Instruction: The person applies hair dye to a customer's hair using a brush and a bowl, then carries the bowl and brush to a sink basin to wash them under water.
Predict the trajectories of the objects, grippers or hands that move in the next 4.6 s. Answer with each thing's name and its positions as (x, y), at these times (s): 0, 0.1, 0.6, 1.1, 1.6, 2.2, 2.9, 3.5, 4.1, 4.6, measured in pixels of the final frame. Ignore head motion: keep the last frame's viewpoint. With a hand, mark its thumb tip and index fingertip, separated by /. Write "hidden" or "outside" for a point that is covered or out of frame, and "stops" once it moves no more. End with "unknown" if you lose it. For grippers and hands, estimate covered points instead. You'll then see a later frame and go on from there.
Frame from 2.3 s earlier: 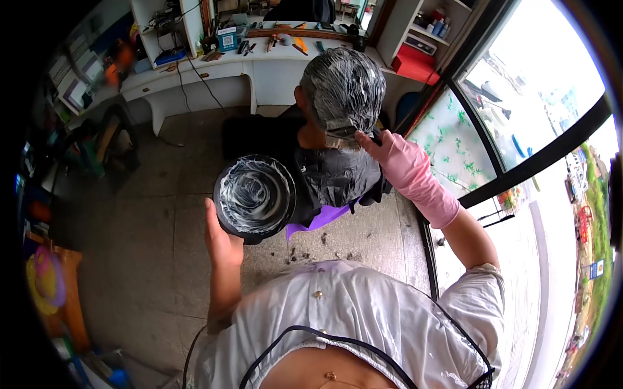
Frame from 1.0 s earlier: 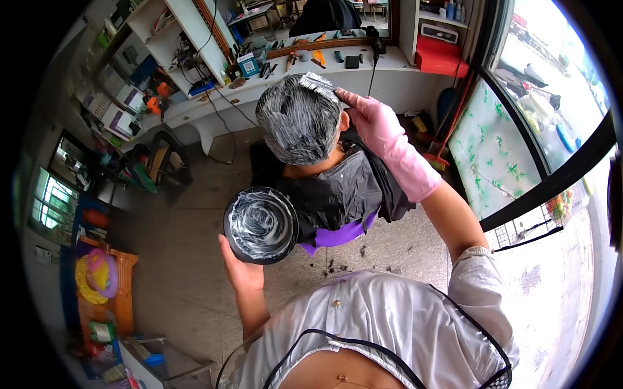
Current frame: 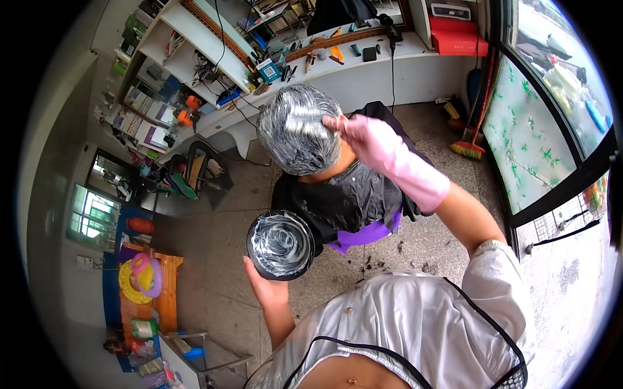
black hair dye bowl: (280, 245) (279, 243) (280, 241) (278, 240) (269, 241) (272, 240) (277, 232) (279, 228) stops
black hair dye brush: (311, 122) (313, 119) (329, 91) (303, 97) (317, 76) (299, 96) (311, 76) (323, 89) (297, 130) (305, 81)
right hand: (334, 131)/(326, 120) (338, 126)/(330, 121) (346, 111)/(339, 96) (330, 108)/(315, 98) (337, 82)/(337, 86) (321, 102)/(323, 112) (326, 89)/(324, 95) (341, 106)/(336, 104) (316, 138)/(310, 128) (325, 92)/(317, 85)

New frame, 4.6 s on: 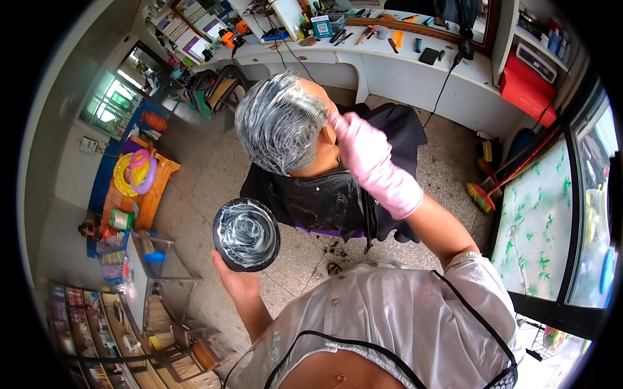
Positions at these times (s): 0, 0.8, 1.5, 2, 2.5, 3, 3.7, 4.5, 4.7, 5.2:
black hair dye brush: (319, 107) (322, 112) (315, 135) (311, 132) (307, 134) (290, 157) (278, 161) (306, 134) (320, 153) (309, 160)
right hand: (335, 130)/(332, 116) (337, 141)/(333, 140) (328, 165)/(322, 151) (329, 152)/(322, 151) (312, 167)/(306, 148) (333, 169)/(305, 153) (302, 171)/(303, 166) (332, 153)/(318, 138) (353, 175)/(321, 155) (329, 176)/(325, 169)

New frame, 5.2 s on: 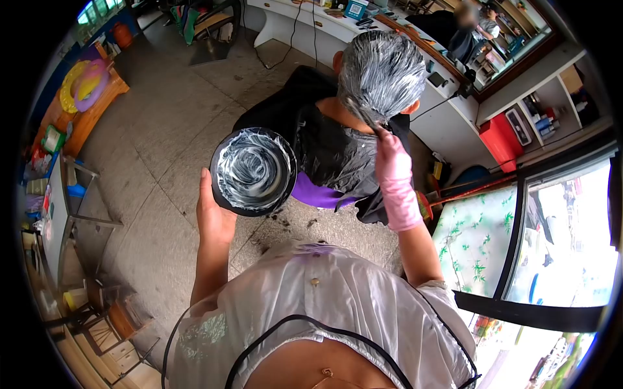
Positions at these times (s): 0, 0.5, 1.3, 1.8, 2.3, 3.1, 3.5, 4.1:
black hair dye bowl: (253, 171) (249, 172) (257, 175) (249, 175) (248, 182) (244, 177) (243, 176) (241, 173)
black hair dye brush: (366, 117) (389, 131) (285, 164) (266, 190) (257, 177) (265, 168) (273, 177) (256, 183)
left hand: (201, 172)/(225, 161) (198, 168)/(223, 159) (206, 168)/(242, 164) (202, 167)/(236, 161) (220, 168)/(233, 155) (216, 162)/(230, 151) (213, 163)/(227, 153) (206, 167)/(223, 154)
right hand: (381, 140)/(380, 132) (405, 156)/(405, 148) (316, 185)/(316, 176) (297, 201)/(290, 194) (296, 178)/(298, 175) (296, 178)/(289, 176) (306, 186)/(303, 177) (291, 193)/(295, 190)

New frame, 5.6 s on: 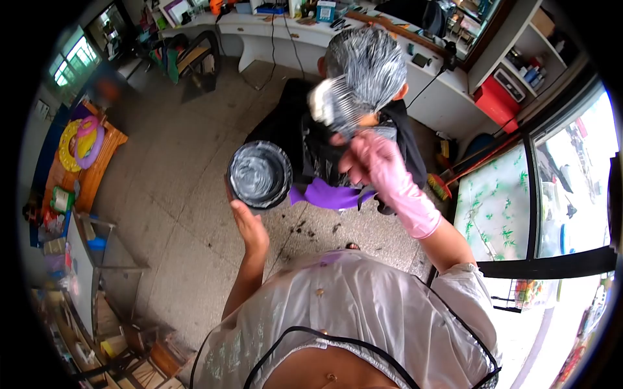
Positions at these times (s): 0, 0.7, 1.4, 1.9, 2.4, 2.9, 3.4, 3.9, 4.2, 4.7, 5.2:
black hair dye bowl: (259, 175) (263, 181) (272, 174) (277, 165) (297, 158) (305, 161) (320, 163) (327, 167) (330, 167) (332, 162) (335, 157)
black hair dye brush: (334, 109) (374, 57) (367, 35) (389, 45) (414, 41) (404, 52) (406, 69) (416, 77) (405, 76) (415, 56) (407, 72)
left hand: (231, 203)/(230, 182) (228, 203)/(238, 188) (233, 194)/(241, 181) (238, 185)/(247, 175) (259, 180)/(265, 166) (273, 184)/(275, 172) (290, 191)/(290, 172) (304, 191)/(297, 175) (308, 189)/(301, 174) (313, 185)/(305, 168) (319, 176)/(311, 162)
right hand: (359, 137)/(345, 143) (402, 81)/(402, 72) (380, 45)/(383, 43) (416, 67)/(408, 64) (430, 64)/(418, 68) (416, 75)/(408, 71) (420, 103)/(417, 91) (425, 104)/(424, 84) (421, 103)/(419, 85) (427, 82)/(425, 65) (421, 101)/(421, 83)

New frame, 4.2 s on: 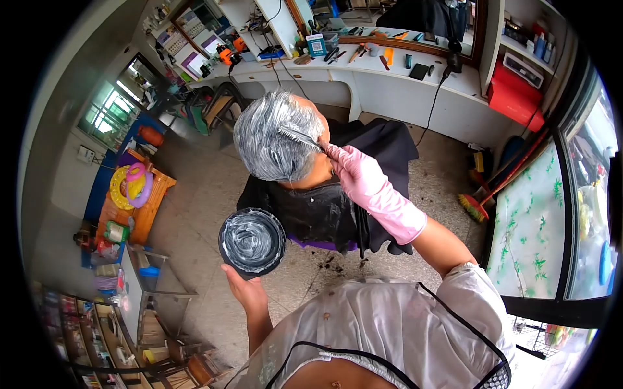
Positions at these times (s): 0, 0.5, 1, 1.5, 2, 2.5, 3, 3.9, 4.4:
black hair dye brush: (304, 139) (315, 107) (312, 130) (312, 123) (326, 119) (322, 125) (314, 110) (278, 141) (278, 128)
right hand: (336, 161)/(327, 140) (344, 130)/(332, 112) (346, 154)/(334, 136) (345, 150)/(335, 134) (348, 143)/(341, 130) (341, 149)/(333, 140) (341, 135)/(333, 124) (307, 156)/(310, 146) (301, 157)/(292, 162)

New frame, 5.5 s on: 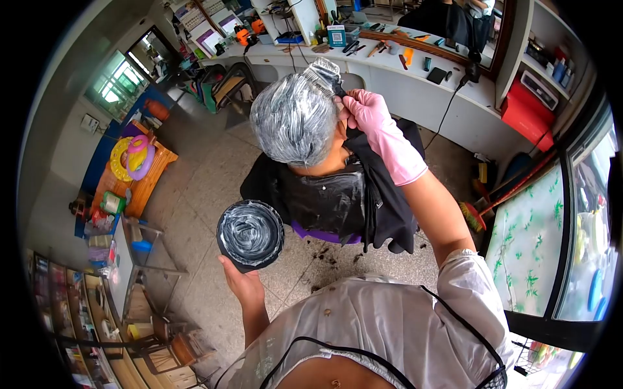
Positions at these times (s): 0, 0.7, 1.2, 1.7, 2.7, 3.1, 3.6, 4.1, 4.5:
black hair dye bowl: (250, 234) hidden hidden (248, 235) (242, 215) (246, 220) (249, 218) (239, 221) (236, 224)
black hair dye brush: (328, 79) (328, 71) (307, 97) (340, 80) (301, 76) (307, 56) (291, 86) (289, 58) (290, 61)
right hand: (347, 96)/(339, 99) (347, 93)/(342, 93) (327, 109)/(322, 114) (357, 95)/(348, 102) (336, 81)/(332, 74) (330, 61)/(324, 60) (332, 85)/(329, 80) (322, 62)/(324, 58) (320, 63)/(317, 61)

